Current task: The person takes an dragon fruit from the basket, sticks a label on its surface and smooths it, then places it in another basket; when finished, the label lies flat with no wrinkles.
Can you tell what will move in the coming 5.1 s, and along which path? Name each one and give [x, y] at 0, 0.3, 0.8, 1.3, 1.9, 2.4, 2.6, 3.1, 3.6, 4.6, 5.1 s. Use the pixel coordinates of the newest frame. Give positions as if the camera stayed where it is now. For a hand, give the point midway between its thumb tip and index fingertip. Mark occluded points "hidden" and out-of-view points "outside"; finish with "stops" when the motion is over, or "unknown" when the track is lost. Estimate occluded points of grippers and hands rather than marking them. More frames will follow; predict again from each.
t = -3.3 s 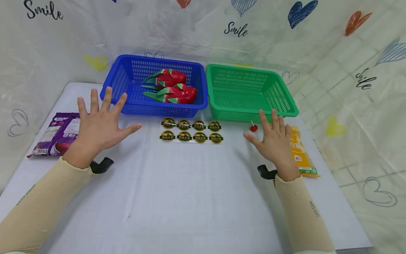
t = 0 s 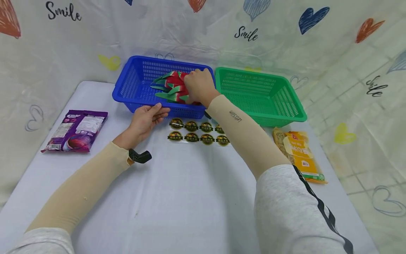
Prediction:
red dragon fruit: [181, 92] [184, 89] [196, 85] [208, 95] [210, 94] [213, 94] [215, 94] [212, 95] [211, 99] [211, 164] [213, 172]
right hand: [194, 97] [195, 90] [208, 85] [214, 86] [218, 78] [226, 86] [225, 86] [222, 91] [223, 95] [221, 161] [220, 171]

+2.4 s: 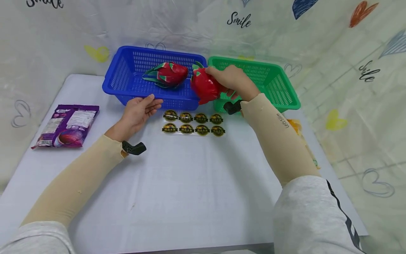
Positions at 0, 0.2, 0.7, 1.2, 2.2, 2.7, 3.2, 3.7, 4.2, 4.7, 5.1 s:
red dragon fruit: [206, 85] [207, 85] [205, 85] [204, 89] [206, 155] [208, 163] [213, 161] stops
left hand: [161, 97] [161, 97] [161, 96] [161, 96] [159, 95] [160, 95] [162, 100] [167, 112] [171, 116] [174, 119] [175, 120]
right hand: [219, 76] [217, 75] [215, 81] [215, 85] [215, 153] [215, 162] [223, 141] [219, 127] [202, 119] [188, 116] [183, 115]

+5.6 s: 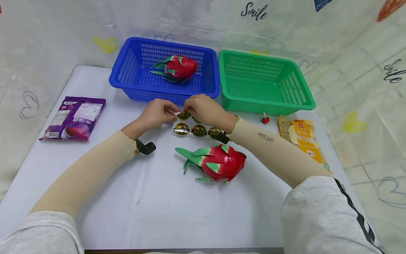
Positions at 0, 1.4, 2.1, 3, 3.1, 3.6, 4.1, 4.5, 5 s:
round gold and black label: [184, 115] [225, 140] [241, 165] [241, 163] stops
left hand: [182, 116] [220, 142] [235, 168] [232, 160] [232, 160] [233, 159] [236, 167] [233, 165] [228, 161]
right hand: [191, 111] [231, 135] [251, 161] [249, 156] [249, 155] [251, 155] [249, 162] [251, 159] [250, 156]

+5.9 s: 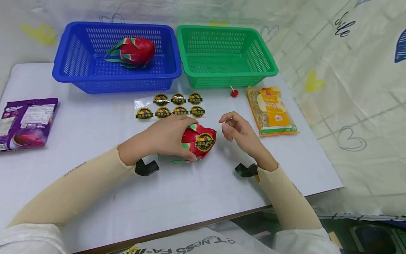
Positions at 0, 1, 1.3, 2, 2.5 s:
red dragon fruit: [193, 141] [199, 127] [210, 95] [226, 46] [223, 39]
round gold and black label: [204, 143] [210, 127] [222, 94] [237, 43] [234, 36]
left hand: [202, 141] [209, 125] [220, 94] [236, 42] [233, 37]
right hand: [227, 123] [244, 77] stops

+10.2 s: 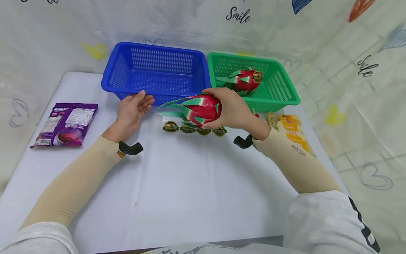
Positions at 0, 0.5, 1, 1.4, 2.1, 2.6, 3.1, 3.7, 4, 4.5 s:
red dragon fruit: [200, 110] [201, 145] [199, 157] [199, 159] [203, 159] stops
round gold and black label: [187, 116] [187, 116] [187, 116] [187, 116] [189, 116] [190, 115] [190, 116] [190, 115] [191, 114] [201, 116]
left hand: [150, 92] [149, 91] [149, 91] [160, 96] [183, 112] [184, 113] [186, 113] [185, 111] [184, 109] [179, 111]
right hand: [209, 109] [209, 145] [207, 156] [207, 157] [226, 128] [209, 116] [197, 113] [197, 112] [200, 112] [208, 112]

